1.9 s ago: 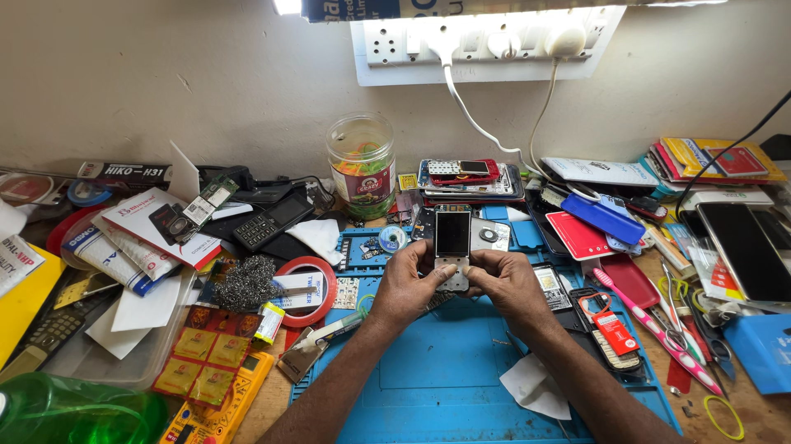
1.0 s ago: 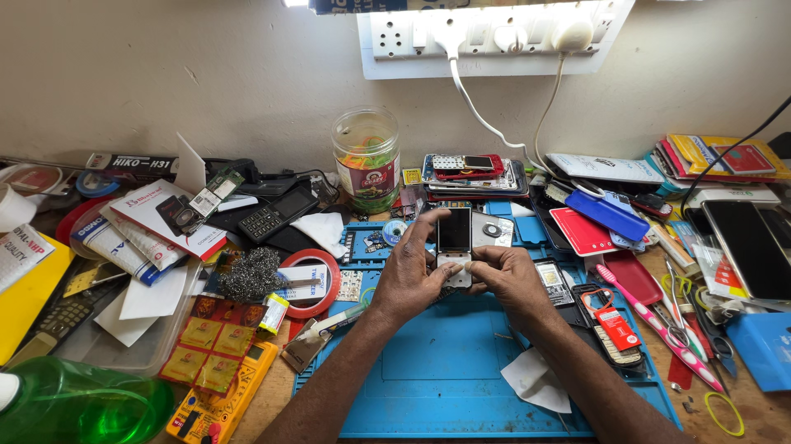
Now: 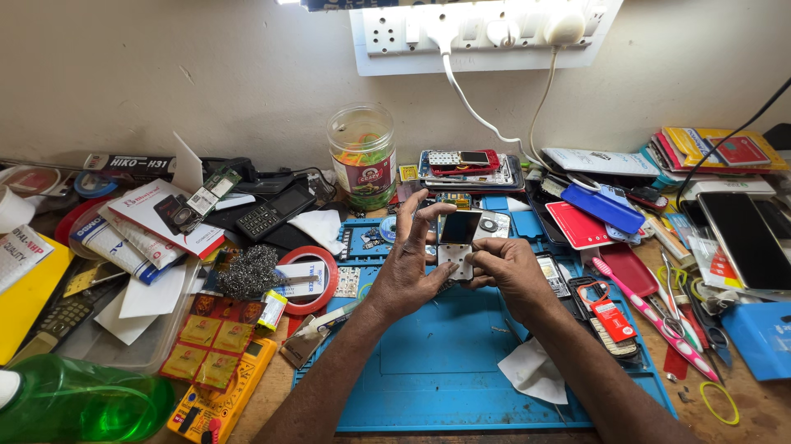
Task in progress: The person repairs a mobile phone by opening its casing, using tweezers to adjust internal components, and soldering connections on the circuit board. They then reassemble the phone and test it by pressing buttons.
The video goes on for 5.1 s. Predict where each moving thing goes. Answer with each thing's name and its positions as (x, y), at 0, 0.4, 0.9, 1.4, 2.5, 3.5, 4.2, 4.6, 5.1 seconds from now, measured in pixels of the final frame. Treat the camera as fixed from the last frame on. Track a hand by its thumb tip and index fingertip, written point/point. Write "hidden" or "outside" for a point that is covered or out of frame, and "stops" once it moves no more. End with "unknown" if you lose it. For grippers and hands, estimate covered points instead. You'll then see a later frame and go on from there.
opened keypad phone with screen: (457, 244) (456, 243) (456, 240) (458, 243) (463, 222) (453, 214) (443, 236) stops
left hand: (457, 266)/(448, 204) (456, 264)/(446, 202) (455, 262)/(446, 199) (455, 261)/(449, 204) (458, 244)/(457, 180) (451, 238)/(441, 171) (441, 254)/(416, 192) (438, 253)/(430, 226) (436, 251)/(434, 228)
right hand: (469, 255)/(458, 256) (470, 253)/(461, 255) (471, 254)/(462, 254) (471, 252)/(459, 251) (480, 232)/(470, 237) (470, 223)/(459, 223) (460, 254)/(451, 252) stops

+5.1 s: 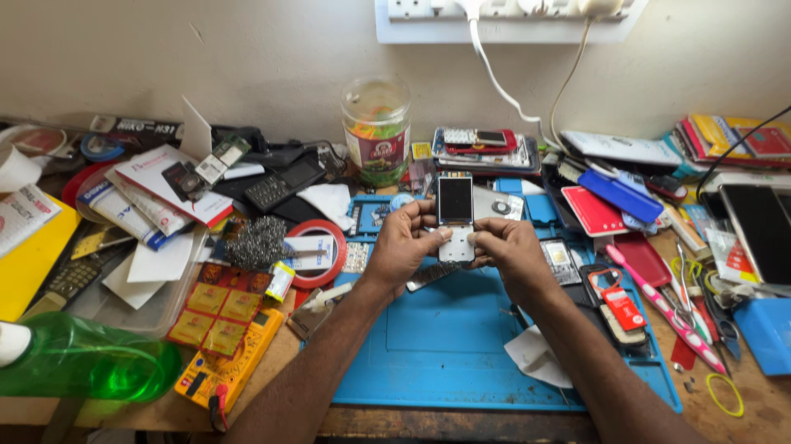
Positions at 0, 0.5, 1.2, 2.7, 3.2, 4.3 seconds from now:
left hand: (449, 232)/(448, 208) (451, 228)/(447, 201) (452, 230)/(451, 213) (455, 244)/(445, 230) (452, 245)/(442, 231) (455, 238)/(447, 224)
right hand: (471, 237)/(460, 233) (471, 234)/(460, 225) (467, 235)/(457, 227) (488, 247)/(487, 238) (487, 246)/(485, 238) (471, 245)/(461, 237)

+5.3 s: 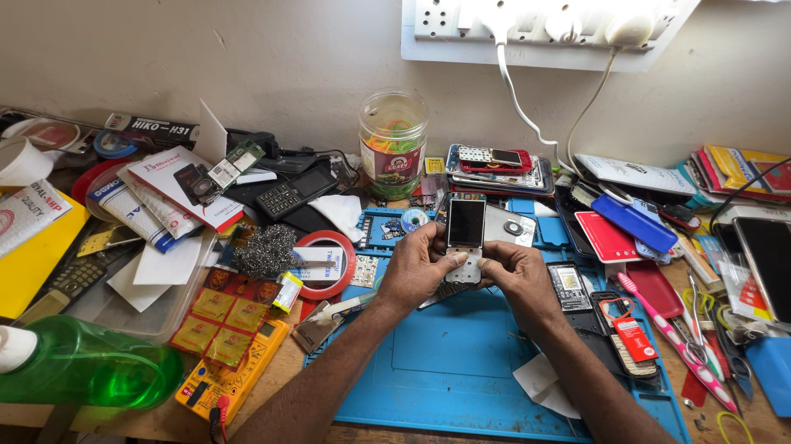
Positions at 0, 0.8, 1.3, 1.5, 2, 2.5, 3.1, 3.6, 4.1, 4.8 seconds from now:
opened keypad phone with screen: (465, 239) (454, 240) (455, 239) (478, 282) (477, 340) stops
flat white box: (630, 174) (630, 174) (630, 174) (630, 174) (630, 174) (630, 174) (630, 174) (630, 174) (647, 181) (645, 153)
left hand: (465, 257)/(460, 240) (463, 258)/(462, 241) (465, 262)/(467, 243) (472, 301)/(486, 280) (464, 338)/(470, 322) (454, 234)/(448, 223) (438, 217)/(434, 202) (472, 230)/(468, 210) (469, 234)/(463, 213) (469, 237)/(464, 215)
right hand: (480, 261)/(467, 252) (476, 264)/(464, 260) (485, 258)/(474, 249) (610, 212)/(593, 200) (654, 215)/(646, 200) (618, 221)/(612, 205) (526, 206)/(518, 154) (724, 189)/(711, 167) (707, 167)/(676, 158) (702, 156)/(681, 147)

